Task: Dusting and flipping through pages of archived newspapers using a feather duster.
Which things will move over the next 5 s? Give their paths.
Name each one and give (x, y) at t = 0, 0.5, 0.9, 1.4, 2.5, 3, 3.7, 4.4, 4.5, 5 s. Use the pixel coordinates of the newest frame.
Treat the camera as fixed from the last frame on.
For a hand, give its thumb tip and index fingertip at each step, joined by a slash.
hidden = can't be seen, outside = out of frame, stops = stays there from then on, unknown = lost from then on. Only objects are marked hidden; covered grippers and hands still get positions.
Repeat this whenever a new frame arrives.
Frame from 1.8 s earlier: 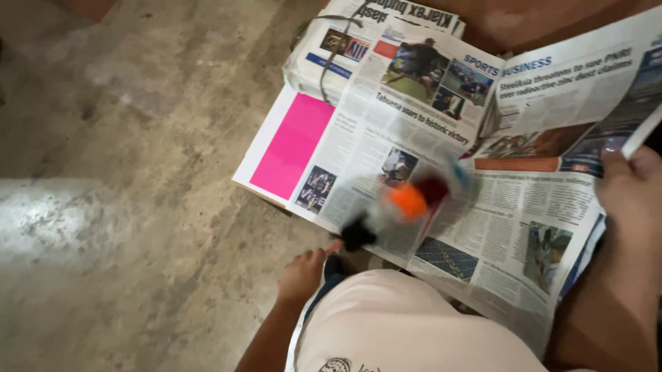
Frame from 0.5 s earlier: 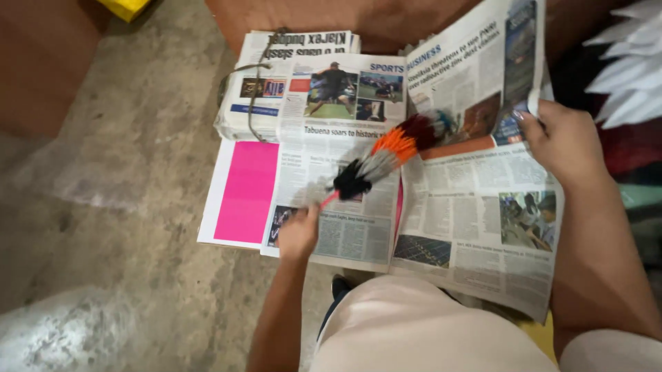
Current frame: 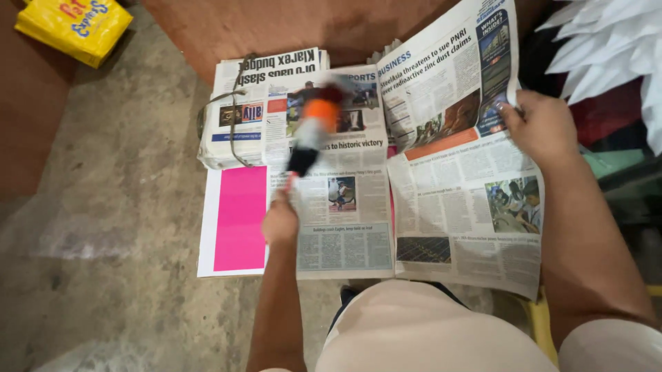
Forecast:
multicolored feather duster: (313, 129) (331, 101) (434, 138) (497, 157) (519, 185) (427, 119) (343, 165) (248, 226) (246, 216) (246, 216)
open broadsheet newspaper: (390, 170) (398, 168) (408, 169) (408, 169) (408, 169) (408, 169) (408, 169) (392, 170) (394, 167) (388, 166)
left hand: (284, 200)/(283, 198) (333, 204)/(332, 191) (396, 230)/(398, 222) (422, 274)/(425, 238) (409, 284)/(421, 246) (410, 281)/(420, 245) (392, 215)/(392, 205) (243, 280)/(235, 277) (260, 266)/(245, 262) (375, 255)/(376, 228)
right hand: (508, 111)/(515, 107) (536, 116)/(546, 119) (414, 232)/(406, 218) (457, 244)/(454, 234) (528, 277)/(528, 264) (482, 188)/(482, 177) (402, 237)/(390, 226) (525, 148)/(531, 146) (531, 145)/(533, 145) (540, 121)/(541, 121)

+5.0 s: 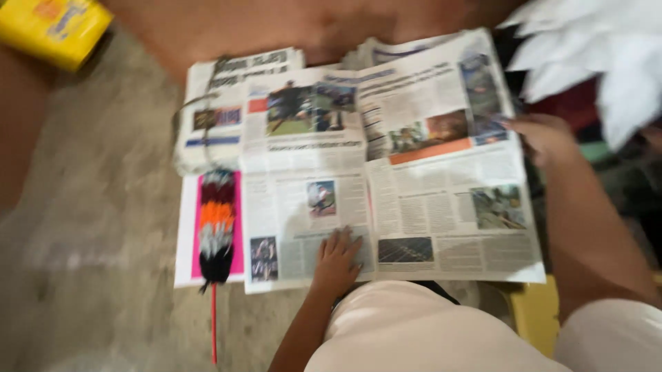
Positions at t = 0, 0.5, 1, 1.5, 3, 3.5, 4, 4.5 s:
open broadsheet newspaper: (367, 174) (364, 167) (371, 184) (368, 191) (374, 178) (356, 174) (359, 181) (348, 187)
left hand: (357, 265)/(357, 238) (358, 250)/(360, 232) (384, 161)/(380, 150) (353, 163)/(352, 166) (270, 155)/(266, 156) (216, 169)/(215, 170) (384, 225)/(378, 198) (363, 243)/(357, 211)
right hand: (510, 125)/(512, 124) (473, 130)/(480, 127) (401, 166)/(403, 165) (367, 178)/(376, 175) (465, 90)/(474, 91) (511, 89)/(519, 95) (393, 121)/(387, 119) (377, 132)/(384, 124)

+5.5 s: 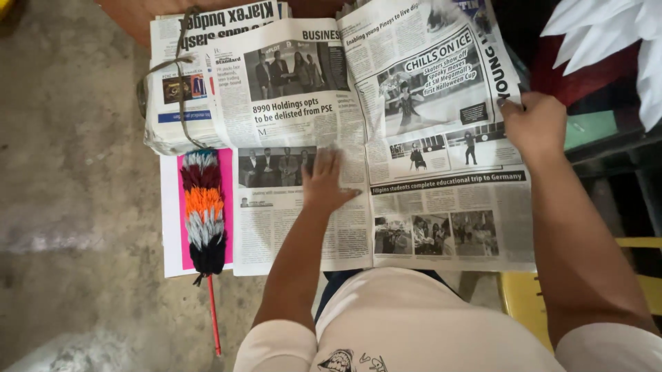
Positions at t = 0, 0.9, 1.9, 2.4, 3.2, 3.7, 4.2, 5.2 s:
multicolored feather duster: (205, 222) (205, 222) (205, 222) (202, 239) (311, 227) (280, 156) (248, 114) (311, 118)
open broadsheet newspaper: (365, 148) (352, 152) (348, 152) (345, 145) (350, 146) (357, 151) (349, 149) (363, 146)
left hand: (361, 192)/(339, 152) (347, 144)/(336, 114) (235, 240)/(201, 233) (242, 306)/(235, 307) (290, 300)/(282, 294) (269, 240)/(261, 225) (254, 200)/(247, 194) (329, 209)/(333, 197)
right hand: (508, 105)/(517, 111) (417, 117)/(446, 133) (461, 88)/(469, 95) (482, 81)/(484, 87) (484, 68)/(490, 79) (498, 95)/(501, 101) (495, 99)/(500, 108) (390, 184)/(391, 162)

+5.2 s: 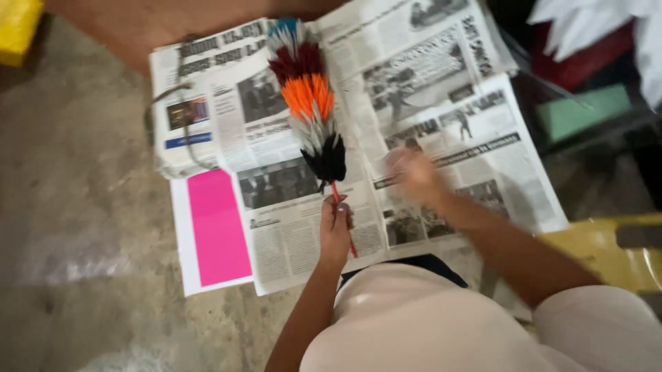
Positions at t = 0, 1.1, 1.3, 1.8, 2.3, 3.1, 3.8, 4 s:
multicolored feather duster: (314, 122) (515, 194) (411, 215) (444, 113) (410, 83) (270, 173) (215, 218) (208, 229)
left hand: (341, 209)/(344, 197) (404, 256)/(412, 222) (405, 256)/(408, 228) (409, 257)/(419, 225) (412, 257)/(420, 226) (303, 235)/(297, 227) (224, 276)/(215, 269) (237, 251)/(218, 251)
right hand: (399, 178)/(397, 157) (499, 270)/(505, 268) (473, 268)/(467, 255) (480, 194)/(477, 177) (464, 141)/(464, 140) (420, 173)/(417, 150) (500, 114)/(500, 114) (502, 104)/(502, 102)

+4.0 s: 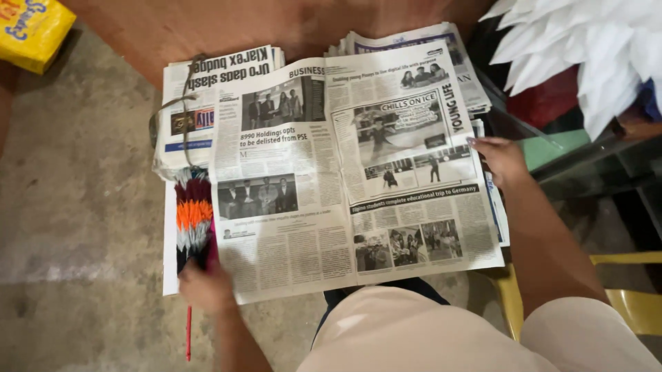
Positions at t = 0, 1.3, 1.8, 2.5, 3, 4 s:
open broadsheet newspaper: (339, 167) (304, 198) (329, 178) (339, 167) (343, 173) (341, 173)
left hand: (214, 261)/(195, 258) (284, 161)/(283, 161) (215, 177)/(214, 179) (216, 184)/(218, 183) (232, 187)/(229, 194) (253, 203)/(232, 193)
right hand: (473, 142)/(474, 140) (306, 168)/(313, 167) (392, 111)/(396, 110) (492, 100)/(496, 99) (504, 119)/(509, 119) (491, 132)/(494, 134)

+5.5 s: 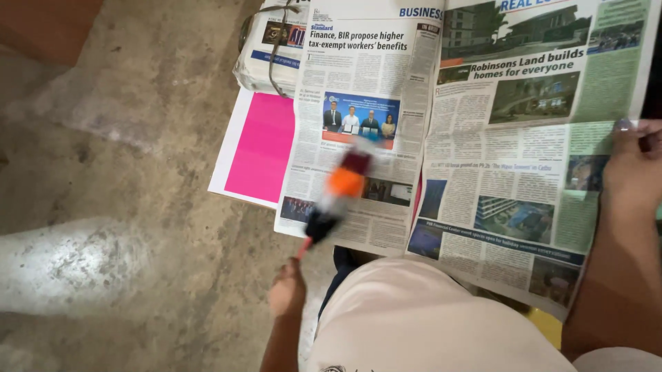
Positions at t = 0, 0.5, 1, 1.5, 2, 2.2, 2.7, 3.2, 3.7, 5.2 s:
multicolored feather duster: (336, 199) (328, 209) (369, 153) (385, 106) (306, 52) (326, 38) (449, 106) (504, 231) (529, 221) (605, 109)
left hand: (295, 271)/(294, 265) (289, 275)/(286, 270) (297, 202)/(296, 193) (316, 163)/(314, 152) (285, 136)/(283, 135) (314, 151)/(314, 137) (421, 215)/(429, 203) (412, 250)/(429, 231) (408, 250)/(425, 231) (422, 255)/(427, 218)
right hand: (627, 129)/(632, 130) (625, 137)/(631, 139) (621, 139)/(625, 141) (620, 144)/(624, 150) (631, 152)/(635, 154) (566, 156)/(608, 130) (428, 223)/(436, 206) (500, 335)/(507, 314) (516, 324)/(519, 290) (549, 183)/(553, 150)

